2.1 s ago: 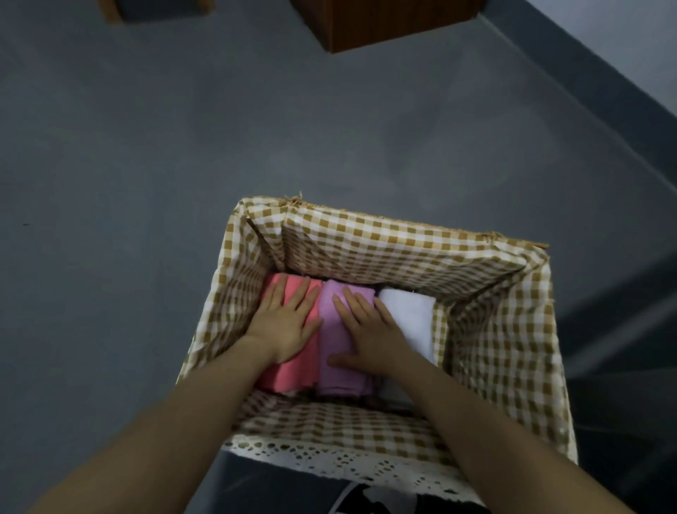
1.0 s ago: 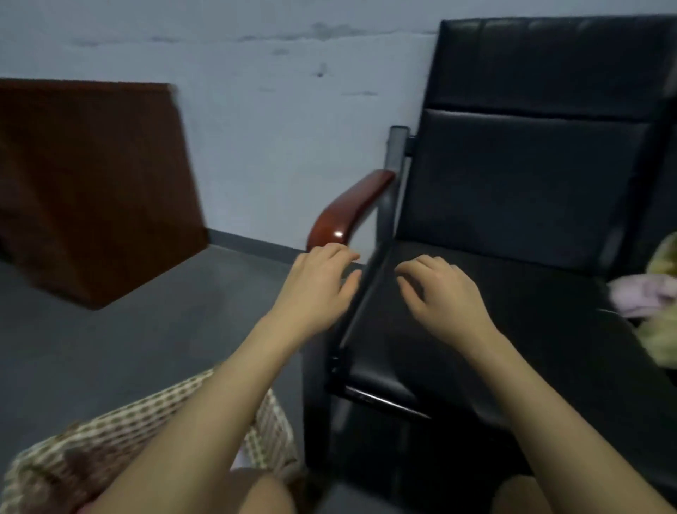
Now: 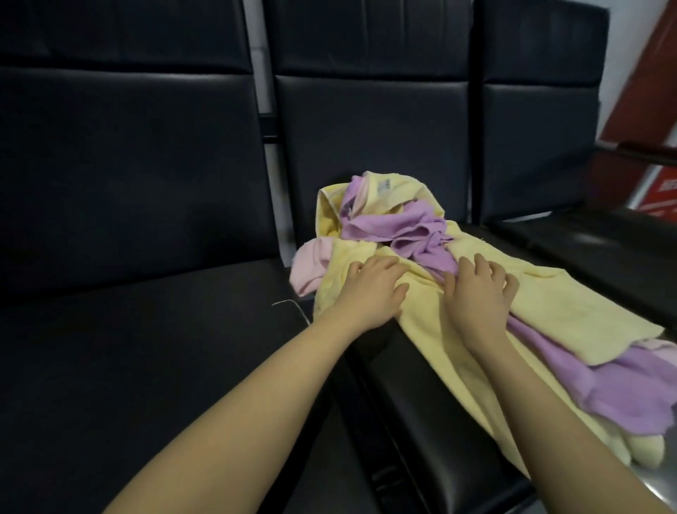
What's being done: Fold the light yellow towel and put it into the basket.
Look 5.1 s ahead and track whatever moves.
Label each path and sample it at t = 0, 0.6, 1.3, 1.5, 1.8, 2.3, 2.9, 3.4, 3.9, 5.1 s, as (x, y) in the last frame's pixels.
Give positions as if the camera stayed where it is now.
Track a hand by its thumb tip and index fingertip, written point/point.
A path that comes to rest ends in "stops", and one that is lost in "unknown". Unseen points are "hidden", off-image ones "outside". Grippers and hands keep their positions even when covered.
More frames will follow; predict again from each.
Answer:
light yellow towel: (545, 299) (559, 284) (475, 309) (449, 308) (451, 300) (447, 298) (506, 279) (549, 221) hidden outside
left hand: (405, 282)/(410, 261) (458, 238)/(466, 232) (383, 272)/(386, 289) (389, 283)/(382, 298) (399, 292)/(385, 278) (391, 273)/(391, 268) (451, 124)/(457, 120) (439, 28)/(454, 24) outside/(25, 28) (65, 433)/(99, 426)
right hand: (455, 273)/(465, 267) (480, 249)/(473, 248) (442, 281)/(434, 285) (456, 280)/(453, 273) (468, 277)/(470, 279) (458, 279)/(455, 286) (549, 183)/(537, 179) (611, 50)/(606, 43) (257, 144)/(235, 125) (190, 392)/(189, 379)

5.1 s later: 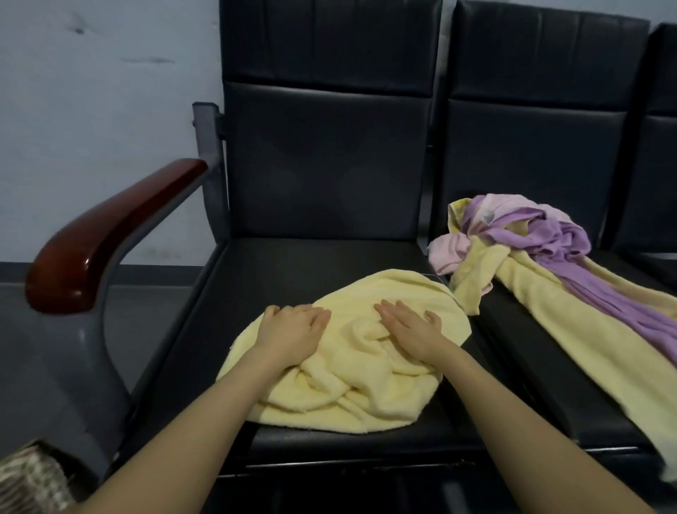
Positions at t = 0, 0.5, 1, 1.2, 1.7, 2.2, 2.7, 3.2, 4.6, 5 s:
light yellow towel: (349, 355) (348, 353) (342, 346) (359, 358) (357, 350) (351, 365) (335, 371) (316, 374) (334, 369) (335, 381)
left hand: (322, 309)/(324, 316) (316, 297)/(322, 286) (343, 214)/(354, 204) (396, 248)/(393, 235) (374, 216)/(369, 196) (349, 287)/(352, 275) (304, 307)/(304, 304) (322, 276)/(329, 263) (289, 159)/(273, 102) (247, 224)/(265, 213)
right hand: (383, 309)/(372, 306) (383, 316)/(383, 324) (414, 226)/(406, 226) (405, 223)/(401, 218) (402, 272)/(407, 257) (415, 275)/(409, 258) (379, 308)/(371, 300) (320, 297)/(325, 270) (435, 216)/(428, 220) (431, 262)/(419, 251)

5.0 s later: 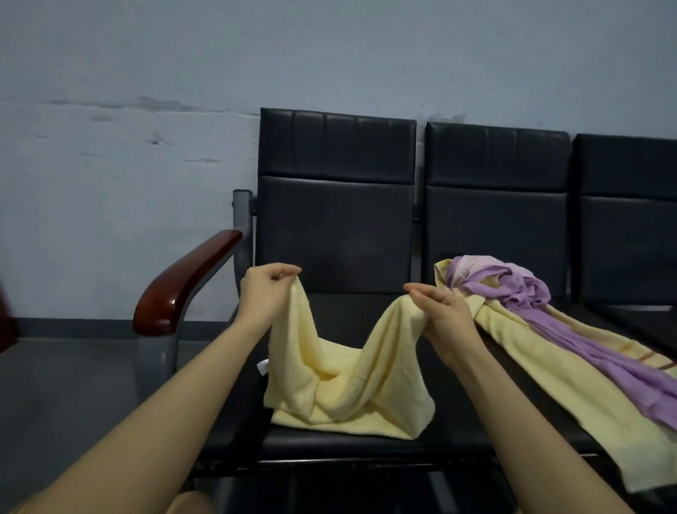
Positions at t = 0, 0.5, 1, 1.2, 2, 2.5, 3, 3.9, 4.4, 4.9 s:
light yellow towel: (347, 382) (349, 298) (364, 318) (358, 340) (358, 327) (359, 311) (364, 302) (375, 286) (376, 318) (360, 352)
left hand: (288, 272)/(300, 265) (303, 203)/(284, 152) (298, 202)/(301, 188) (326, 238)/(329, 221) (362, 282)/(350, 269) (323, 206)/(325, 197) (309, 195)/(299, 169) (292, 164)/(286, 140) (279, 200)/(273, 182) (268, 261)/(267, 261)
right hand: (410, 295)/(402, 288) (441, 188)/(445, 170) (442, 235)/(445, 213) (409, 263)/(405, 258) (379, 240)/(384, 233) (427, 228)/(430, 214) (444, 221)/(444, 208) (492, 181)/(500, 157) (498, 236)/(509, 206) (460, 289)/(456, 288)

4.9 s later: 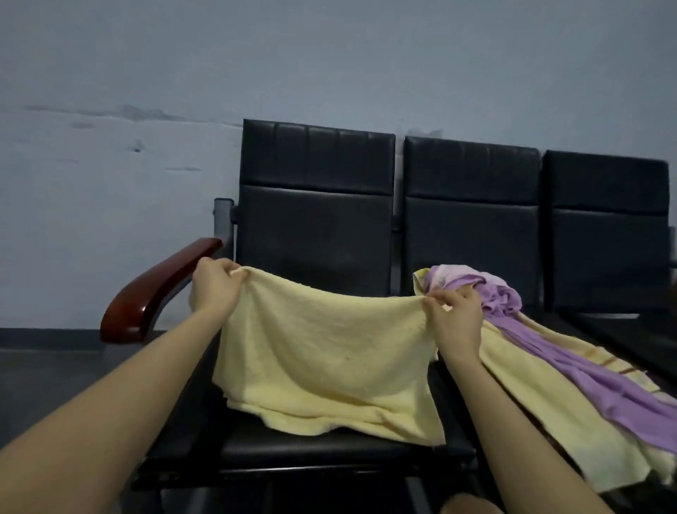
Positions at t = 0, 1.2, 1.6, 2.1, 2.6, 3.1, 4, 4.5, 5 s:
light yellow towel: (331, 358) (325, 319) (320, 365) (319, 370) (317, 370) (322, 367) (331, 348) (326, 325) (327, 237)
left hand: (242, 268)/(241, 269) (237, 268)/(244, 272) (248, 342)/(244, 349) (250, 374)/(234, 375) (237, 340)/(234, 329) (234, 310)/(234, 311) (236, 255)/(237, 258) (247, 242)/(249, 245) (237, 195)/(239, 198)
right hand: (428, 296)/(425, 296) (417, 280)/(413, 279) (393, 347)/(395, 362) (403, 392)/(407, 385) (411, 348)/(407, 345) (425, 322)/(426, 313) (443, 284)/(440, 286) (416, 259)/(412, 256) (420, 210)/(420, 205)

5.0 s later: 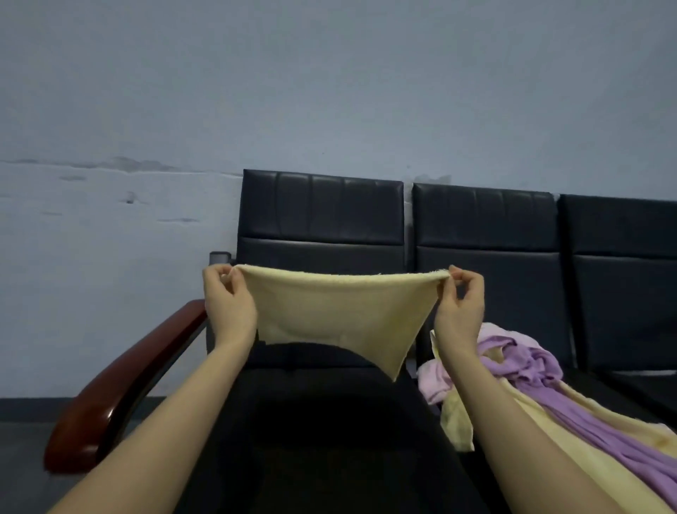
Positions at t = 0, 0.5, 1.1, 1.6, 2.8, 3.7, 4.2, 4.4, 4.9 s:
light yellow towel: (341, 315) (329, 466) (326, 481) (324, 466) (335, 473) (335, 358) (337, 411) (338, 403) (342, 361)
left hand: (232, 267)/(235, 270) (235, 440)/(230, 442) (265, 382)/(262, 375) (257, 382)/(255, 384) (263, 389)/(260, 388) (228, 262)/(232, 266) (221, 277)/(227, 283) (229, 277)/(235, 283) (224, 307)/(227, 311)
right hand: (451, 279)/(451, 273) (429, 438)/(426, 440) (398, 390)/(392, 393) (396, 384)/(393, 385) (407, 403)/(408, 402) (468, 277)/(459, 275) (474, 295)/(468, 294) (465, 293)/(461, 291) (461, 313)/(457, 308)

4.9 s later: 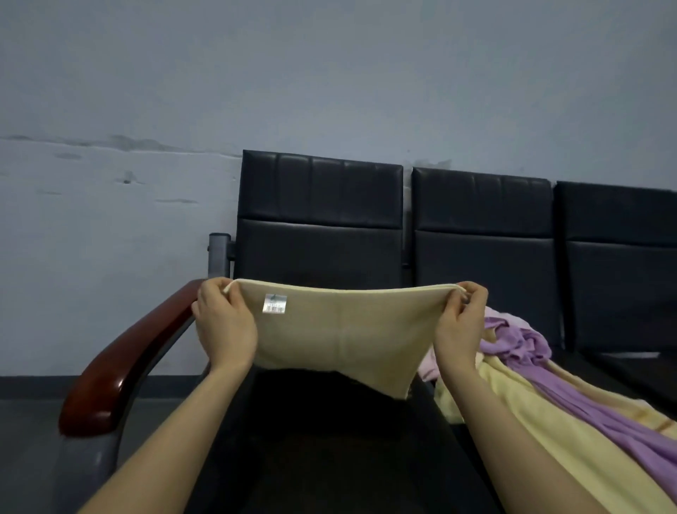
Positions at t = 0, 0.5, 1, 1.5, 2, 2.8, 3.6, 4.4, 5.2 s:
light yellow towel: (344, 334) (338, 451) (333, 431) (328, 437) (321, 473) (312, 476) (357, 475) (357, 468) (347, 456)
left hand: (230, 282)/(233, 285) (235, 386)/(239, 382) (238, 372)/(234, 362) (303, 395)/(299, 380) (298, 444)/(277, 423) (240, 407)/(246, 393) (387, 404)/(389, 395) (337, 438)/(327, 409) (343, 490)/(334, 467)
right hand: (459, 291)/(455, 286) (438, 391)/(432, 386) (418, 369)/(415, 366) (351, 409)/(352, 387) (339, 449)/(336, 428) (294, 460)/(293, 433) (413, 434)/(404, 429) (371, 426)/(372, 413) (357, 470)/(368, 449)

